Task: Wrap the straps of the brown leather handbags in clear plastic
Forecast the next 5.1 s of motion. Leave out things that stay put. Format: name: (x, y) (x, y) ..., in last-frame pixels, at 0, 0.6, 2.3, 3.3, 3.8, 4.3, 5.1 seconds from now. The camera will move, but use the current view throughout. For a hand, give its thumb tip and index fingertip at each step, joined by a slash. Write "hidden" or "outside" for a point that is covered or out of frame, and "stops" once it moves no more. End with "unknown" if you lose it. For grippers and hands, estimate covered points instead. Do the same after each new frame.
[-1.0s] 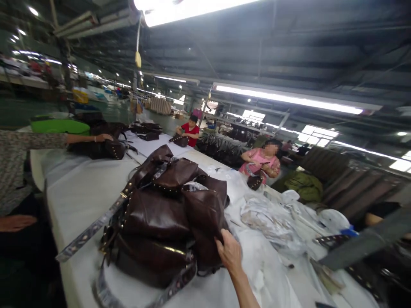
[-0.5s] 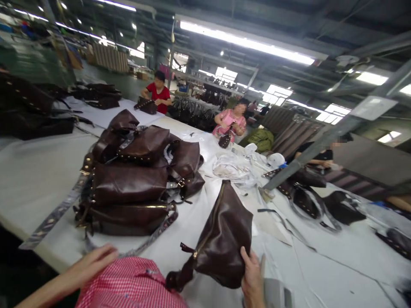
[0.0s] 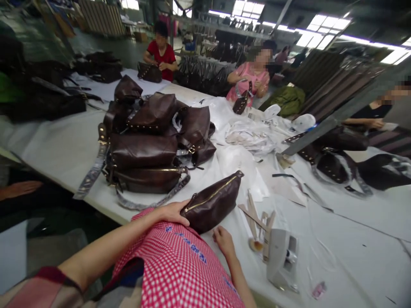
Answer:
brown leather handbag: (213, 204) (213, 198) (212, 223) (212, 217) (213, 211) (216, 210) (210, 211)
left hand: (189, 225)/(196, 200) (187, 227)/(189, 205) (165, 218)/(168, 215) (183, 203)/(185, 205) (173, 205)/(179, 200) (165, 197)/(167, 192) (173, 214)/(178, 198)
right hand: (214, 223)/(213, 234) (198, 211)/(198, 211) unknown

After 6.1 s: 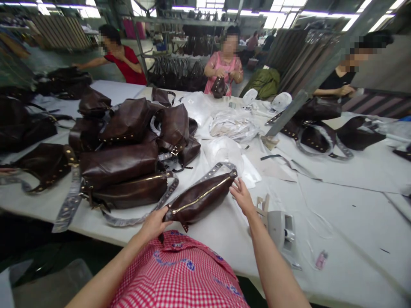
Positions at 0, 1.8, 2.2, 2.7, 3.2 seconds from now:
brown leather handbag: (202, 199) (201, 224) (201, 200) (210, 196) (181, 191)
left hand: (171, 220)/(168, 218) (158, 228)/(162, 220) (175, 237)/(174, 241) (214, 230)/(211, 236) (210, 227)/(205, 232)
right hand: (231, 187)/(237, 177) (235, 201)/(236, 208) (217, 160)/(215, 162) unknown

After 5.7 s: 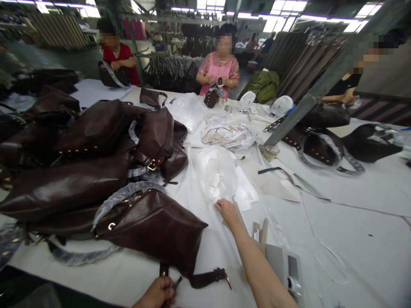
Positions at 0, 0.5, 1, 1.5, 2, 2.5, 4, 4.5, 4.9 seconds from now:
brown leather handbag: (156, 229) (160, 229) (160, 229) (160, 229) (160, 229) (160, 229) (160, 229) (160, 229) (167, 222)
small clear plastic sleeve: (215, 198) (215, 242) (214, 306) (192, 288) (173, 291) outside outside outside outside
small clear plastic sleeve: hidden hidden outside (217, 274) (222, 204) hidden hidden hidden hidden
left hand: (178, 292)/(170, 295) (191, 271)/(192, 283) (216, 294)/(209, 298) (198, 290)/(192, 294) (174, 286)/(172, 293) (197, 306)/outside outside outside (154, 301)/(155, 301)
right hand: (217, 205)/(217, 208) (218, 235)/(218, 240) outside (222, 262)/(225, 273) (220, 212)/(219, 213) (221, 301)/(217, 290) outside (175, 307)/outside (175, 286)/(177, 284)

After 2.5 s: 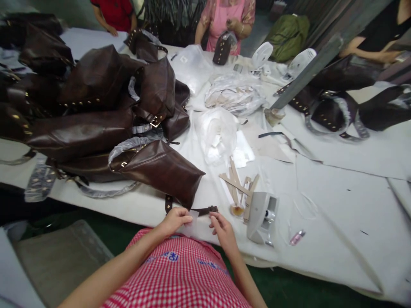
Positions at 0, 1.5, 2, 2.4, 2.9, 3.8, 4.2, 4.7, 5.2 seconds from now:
small clear plastic sleeve: (188, 222) (194, 230) (175, 225) (157, 222) (151, 234) (167, 231) stops
left hand: (192, 219)/(188, 223) (192, 235)/(194, 232) (177, 224)/(173, 224) (161, 216)/(161, 218) (159, 229)/(156, 230) (169, 236)/(165, 234) (169, 234)/(166, 232) (170, 231)/(168, 231) (176, 223)/(171, 225)
right hand: (210, 218)/(208, 214) (194, 221)/(194, 224) (176, 218)/(177, 221) (176, 212)/(178, 212) (174, 216)/(177, 215) (174, 219)/(178, 215) (173, 219)/(178, 216) (172, 220)/(178, 218) (181, 215)/(184, 214)

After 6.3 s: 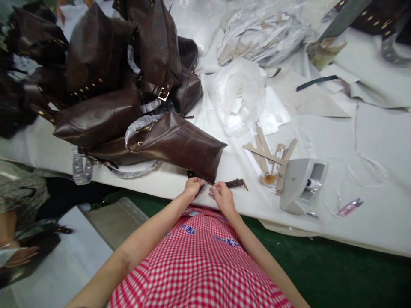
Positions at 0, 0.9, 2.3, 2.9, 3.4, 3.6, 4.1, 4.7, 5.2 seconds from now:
brown leather handbag: (182, 146) (183, 145) (182, 146) (182, 146) (182, 146) (176, 145) (173, 143) (172, 142) (176, 145)
piece of clear tape: hidden hidden hidden hidden hidden hidden (301, 197) (312, 205) (284, 226)
left hand: (204, 181)/(203, 183) (205, 182)/(204, 184) (203, 185)/(203, 186) (204, 190)/(208, 190) (208, 183)/(205, 189) stops
right hand: (212, 187)/(213, 188) (209, 186)/(206, 184) (207, 183)/(207, 188) (207, 180)/(208, 188) (207, 181)/(208, 188) (208, 181)/(207, 187) (294, 193)/(286, 194) (316, 202)/(316, 207) (280, 220)/(285, 227)

